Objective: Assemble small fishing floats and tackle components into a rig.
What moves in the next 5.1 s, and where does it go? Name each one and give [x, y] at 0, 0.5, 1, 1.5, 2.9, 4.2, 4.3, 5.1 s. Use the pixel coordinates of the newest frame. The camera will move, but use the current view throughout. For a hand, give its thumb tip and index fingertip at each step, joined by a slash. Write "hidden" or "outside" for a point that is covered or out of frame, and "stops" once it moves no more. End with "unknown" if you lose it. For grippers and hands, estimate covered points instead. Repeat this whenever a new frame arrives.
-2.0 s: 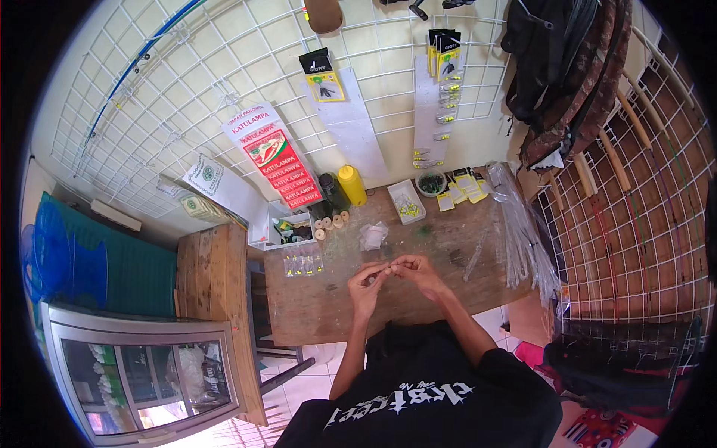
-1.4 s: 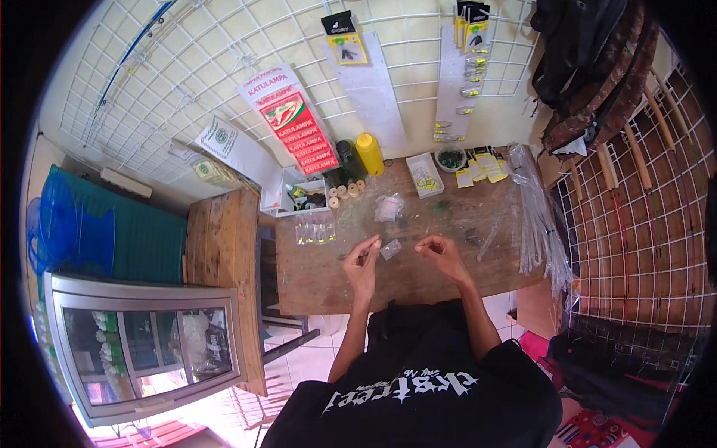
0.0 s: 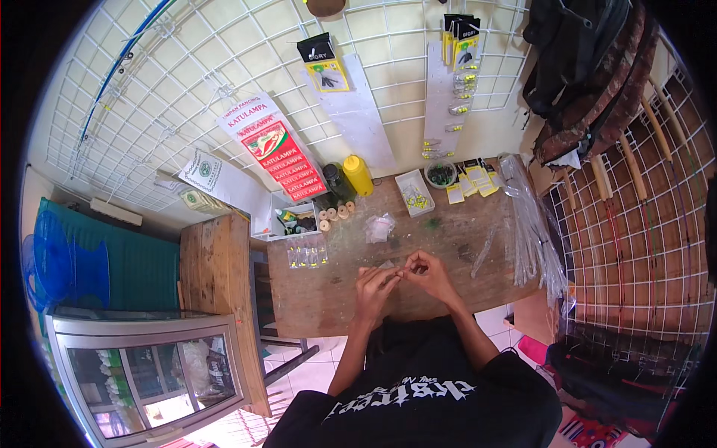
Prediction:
small yellow bead float rig: hidden [372, 277] [351, 283] [373, 263] [381, 260] [382, 257] [386, 260] [391, 270]
small yellow bead float: hidden hidden hidden [408, 214] [384, 259] [387, 259] [390, 260] [393, 266]
left hand: [399, 279]/[396, 271] [374, 282]/[370, 274] [354, 288]/[348, 283] [376, 267]/[371, 259] [383, 264]/[382, 257] [383, 262]/[377, 247] [387, 264]/[378, 246] [391, 274]/[388, 261]
right hand: [403, 271]/[409, 265] [423, 190]/[422, 188] [421, 191]/[421, 189] [409, 219]/[408, 213] [390, 268]/[385, 263] [400, 257]/[396, 248] [397, 259]/[394, 250] [399, 272]/[396, 265]

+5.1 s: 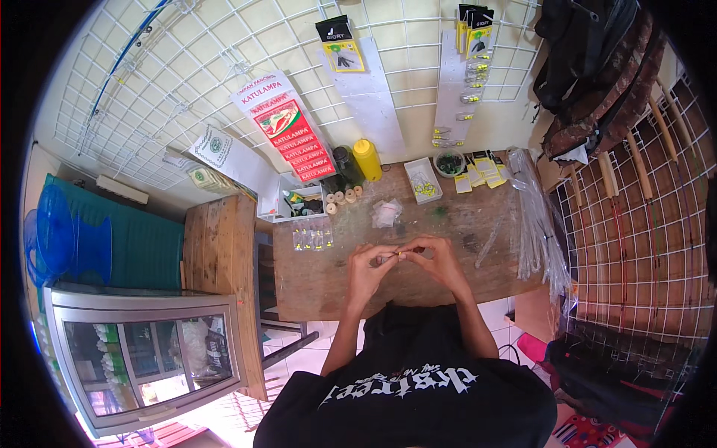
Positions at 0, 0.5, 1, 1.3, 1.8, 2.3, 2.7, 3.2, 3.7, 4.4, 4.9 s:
small yellow bead float rig: [397, 254] [393, 252] [368, 259] [358, 263] [362, 256] [371, 238] [369, 220] [380, 224] [384, 230] [370, 227] [388, 236]
small yellow bead float: [399, 250] [400, 254] [375, 259] [366, 263] [369, 257] [379, 239] [377, 219] [388, 223] [393, 228] [379, 226] [393, 236]
small yellow bead float: hidden hidden hidden hidden hidden [429, 157] [405, 199] [390, 229] [404, 232] [415, 221] [397, 233]
left hand: [397, 259]/[394, 245] [395, 258]/[394, 255] [373, 264]/[371, 261] [365, 267]/[362, 264] [368, 261]/[366, 258] [377, 244]/[376, 242] [375, 226]/[374, 221] [383, 229]/[384, 226] [388, 236]/[392, 233] [373, 232]/[375, 229] [395, 241]/[394, 238]
right hand: [405, 256]/[402, 249] [417, 220]/[414, 215] [413, 184]/[413, 180] [415, 184]/[414, 182] [425, 171]/[425, 167] [432, 158]/[431, 153] [409, 203]/[407, 194] [392, 235]/[393, 225] [408, 236]/[406, 228] [417, 225]/[414, 218] [401, 237]/[398, 231]

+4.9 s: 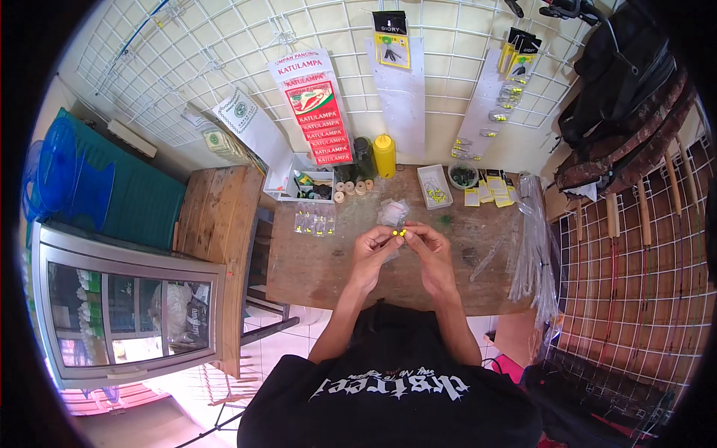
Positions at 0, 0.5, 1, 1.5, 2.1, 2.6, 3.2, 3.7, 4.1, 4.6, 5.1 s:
small yellow bead float rig: [394, 233] [394, 229] [397, 232] [411, 241] [409, 256] [407, 258] [402, 256] [401, 262] [400, 257] [401, 254] [399, 251]
left hand: [401, 240]/[400, 236] [399, 236]/[399, 233] [399, 238]/[398, 235] [407, 247]/[406, 240] [407, 258]/[410, 232] [402, 258]/[406, 236] [395, 256]/[395, 251] [397, 259]/[399, 249] [396, 255]/[399, 241] stops
right hand: [408, 237]/[406, 230] [407, 236]/[405, 228] [411, 238]/[409, 230] [417, 256]/[415, 240] [408, 265]/[405, 250] [407, 265]/[405, 255] [409, 260]/[407, 252] [410, 255]/[407, 246] [403, 262]/[401, 251] [404, 259]/[403, 248] [405, 257]/[403, 244]

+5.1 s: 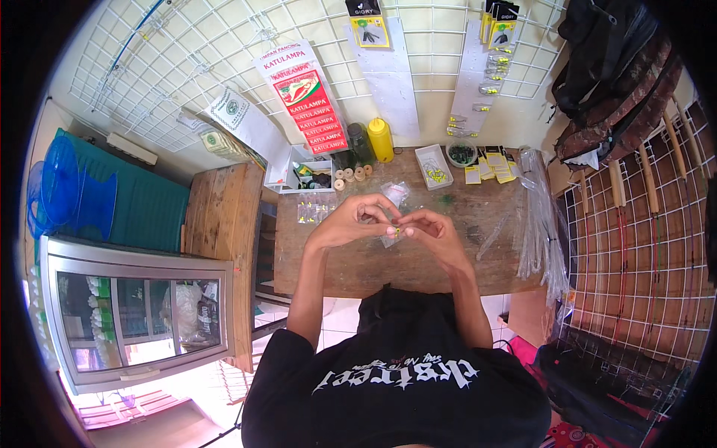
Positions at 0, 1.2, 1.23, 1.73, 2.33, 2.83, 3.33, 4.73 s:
small yellow bead float rig: [398, 231] [405, 224] [405, 222] [398, 244] [398, 243] hidden hidden [362, 226]
left hand: [394, 232]/[396, 218] [384, 229]/[381, 225] [384, 231]/[381, 226] [376, 250]/[374, 245] [370, 258]/[366, 253] [363, 262]/[357, 258] [355, 231]/[362, 231] [360, 235]/[362, 225]
right hand: [404, 236]/[402, 223] [404, 227]/[402, 219] [404, 228]/[401, 220] [397, 247]/[399, 242] [396, 248]/[397, 243] [397, 244]/[396, 239] [386, 239]/[379, 234] [378, 244]/[381, 233]

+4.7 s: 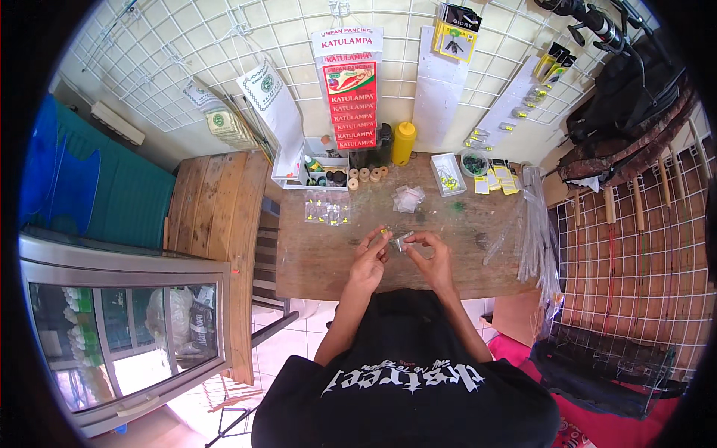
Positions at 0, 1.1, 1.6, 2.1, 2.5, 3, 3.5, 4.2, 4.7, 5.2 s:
small yellow bead float rig: [385, 230] [380, 235] [381, 231] [375, 230] [370, 227] [384, 233] [388, 236] [383, 233] [375, 230] [397, 222]
left hand: [385, 238]/[383, 228] [386, 239]/[376, 228] [384, 236]/[371, 223] [382, 234]/[362, 219] [376, 232]/[356, 218] [389, 239]/[370, 219] [394, 242]/[378, 222] [392, 238]/[378, 220] [380, 235]/[369, 217] [394, 227]/[392, 207]
right hand: [406, 249]/[409, 238] [393, 248]/[395, 243] [398, 250]/[401, 245] [399, 250]/[402, 246] [408, 247]/[409, 243] [406, 238]/[404, 230] [397, 248]/[397, 237] [409, 242]/[410, 237] [412, 234]/[413, 230] [404, 222]/[405, 215]

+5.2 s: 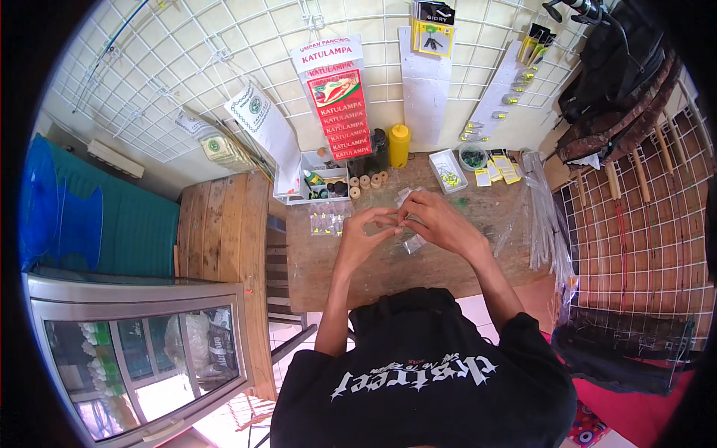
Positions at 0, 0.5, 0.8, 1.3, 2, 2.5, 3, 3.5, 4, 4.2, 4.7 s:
small yellow bead float rig: [400, 225] [394, 225] [391, 228] [389, 226] [390, 218] [392, 224] [390, 223] [399, 221] [384, 221] stops
left hand: [398, 231]/[394, 212] [391, 222]/[387, 216] [390, 218]/[390, 216] [391, 222]/[391, 220] [384, 213]/[389, 208] [385, 212]/[388, 208] [387, 214]/[382, 215] [391, 212]/[385, 209] [387, 214]/[381, 210] stops
right hand: [406, 225]/[407, 218] [404, 216]/[406, 210] [403, 213]/[406, 209] [407, 210]/[409, 209] [399, 221]/[394, 214] [396, 224]/[392, 220] [395, 223]/[396, 219] [408, 211]/[407, 196] [419, 190]/[422, 167] [400, 214]/[398, 201] [401, 212]/[399, 205]

